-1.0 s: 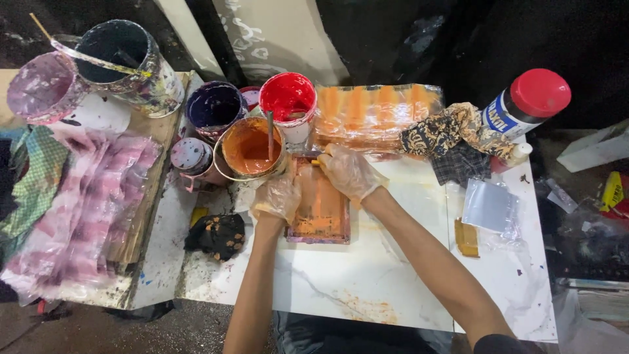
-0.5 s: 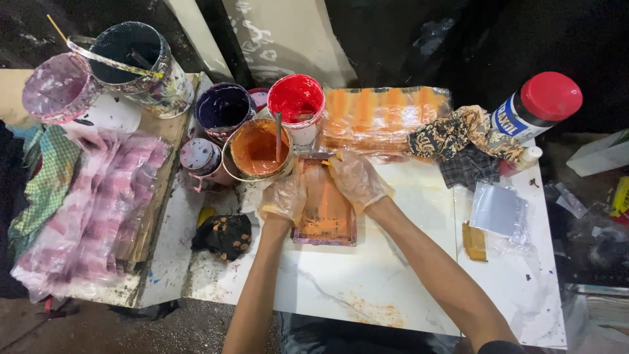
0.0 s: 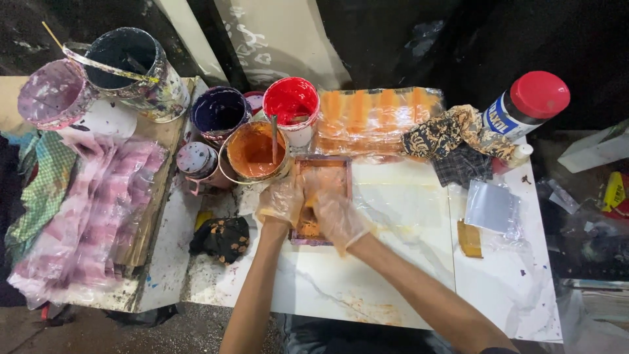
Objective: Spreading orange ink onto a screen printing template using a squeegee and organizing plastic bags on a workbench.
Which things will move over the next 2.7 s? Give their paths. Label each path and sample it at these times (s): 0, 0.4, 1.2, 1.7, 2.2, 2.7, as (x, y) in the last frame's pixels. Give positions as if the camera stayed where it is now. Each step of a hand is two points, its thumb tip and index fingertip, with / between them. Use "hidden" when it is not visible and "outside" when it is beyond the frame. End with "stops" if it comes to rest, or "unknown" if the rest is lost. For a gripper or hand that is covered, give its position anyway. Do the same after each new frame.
small ink-covered squeegee: (312, 208) (320, 197) (323, 206) (332, 184) (322, 210) (320, 175)
left hand: (306, 176)/(295, 193) (305, 175)/(297, 182) (309, 172)/(298, 186) (303, 178)/(295, 194) (303, 181)/(296, 192) (301, 180)/(296, 165)
right hand: (332, 205)/(332, 207) (309, 206)/(312, 202) (328, 202)/(326, 203) (330, 183)/(332, 171) (318, 208)/(324, 215) (315, 179)/(315, 182)

